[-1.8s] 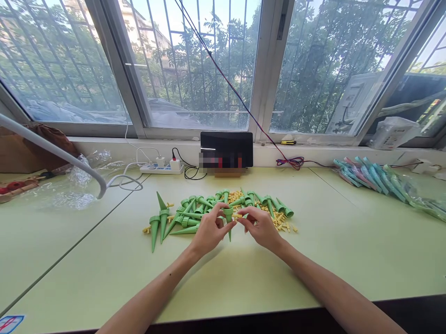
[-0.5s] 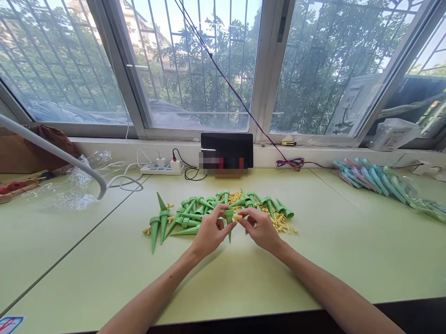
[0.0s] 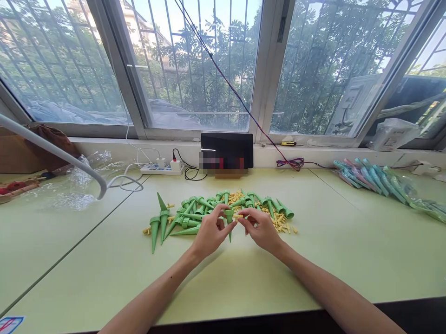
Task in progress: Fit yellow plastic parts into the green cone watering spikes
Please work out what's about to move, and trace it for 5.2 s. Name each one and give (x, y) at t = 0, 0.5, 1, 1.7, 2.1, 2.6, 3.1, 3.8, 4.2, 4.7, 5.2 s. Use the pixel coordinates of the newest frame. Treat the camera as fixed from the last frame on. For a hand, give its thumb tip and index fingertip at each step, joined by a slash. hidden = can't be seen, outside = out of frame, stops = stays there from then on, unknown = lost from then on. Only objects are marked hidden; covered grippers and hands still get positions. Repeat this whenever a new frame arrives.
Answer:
right hand: (239, 218)/(238, 217) (238, 219)/(238, 218) (238, 220)/(238, 218) (239, 216)/(240, 225) (240, 215)/(246, 230) (237, 219)/(249, 230) (237, 218)/(240, 223) (239, 218)/(242, 228) (238, 218)/(239, 223) (239, 216)/(243, 230) (237, 218)/(239, 223)

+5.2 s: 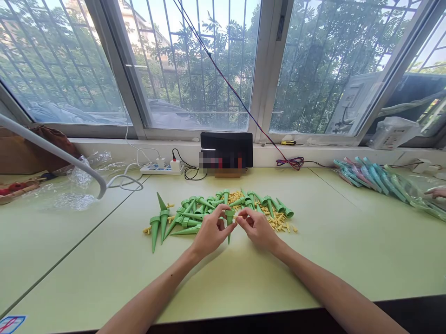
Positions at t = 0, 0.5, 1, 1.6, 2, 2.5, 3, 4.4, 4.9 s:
right hand: (237, 217)/(239, 223) (237, 218)/(239, 225) (239, 215)/(244, 230) (236, 220)/(239, 225) (238, 219)/(242, 228) (239, 216)/(247, 231) (237, 217)/(240, 227) (239, 217)/(245, 232) (238, 217)/(241, 229)

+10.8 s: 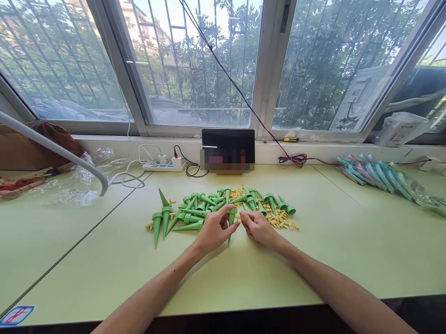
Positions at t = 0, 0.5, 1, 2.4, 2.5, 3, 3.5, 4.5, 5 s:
green cone watering spike: (231, 221) (232, 222) (234, 221) (171, 195) (170, 195) (170, 196) (170, 196) (173, 202) (173, 202)
left hand: (238, 223)/(238, 210) (237, 217)/(239, 205) (234, 223)/(244, 211) (178, 195)/(175, 200) (177, 195)/(174, 200) (177, 197)/(174, 202) (177, 196)/(173, 199) (225, 219)/(221, 223) (227, 223)/(228, 223)
right hand: (239, 211)/(248, 226) (242, 209)/(248, 225) (242, 207)/(253, 225) (239, 213)/(251, 229) (238, 213)/(251, 229) (238, 216)/(250, 230) (237, 216)/(250, 229) (237, 220)/(252, 229) (236, 221)/(239, 229)

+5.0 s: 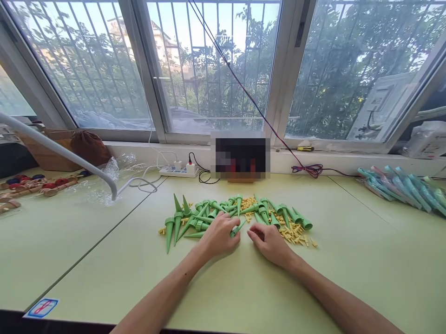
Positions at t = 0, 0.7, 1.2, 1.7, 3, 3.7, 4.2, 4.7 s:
green cone watering spike: (237, 229) (244, 233) (249, 227) (251, 232) (240, 213) stops
left hand: (238, 232)/(239, 232) (248, 237)/(250, 229) (252, 237)/(250, 231) (252, 243)/(249, 243) (248, 225)/(238, 223) stops
right hand: (248, 231)/(250, 240) (250, 223)/(256, 233) (256, 216)/(260, 226) (254, 220)/(258, 229) (254, 223)/(252, 227) (247, 235)/(241, 223) (252, 234)/(245, 234) (252, 228)/(245, 225)

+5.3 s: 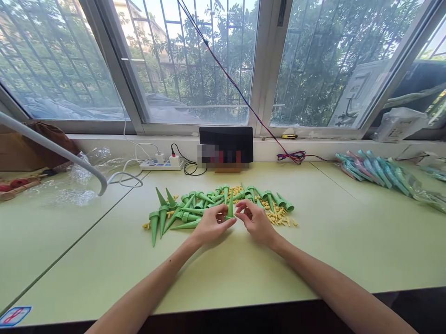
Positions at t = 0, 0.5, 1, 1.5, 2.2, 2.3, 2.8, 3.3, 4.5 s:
right hand: (238, 214)/(236, 210) (236, 215)/(236, 211) (237, 217)/(234, 211) (237, 218)/(234, 210) (237, 213)/(236, 210) (237, 213)/(236, 210) (237, 213)/(235, 212) (239, 211)/(239, 214) (238, 211)/(240, 220)

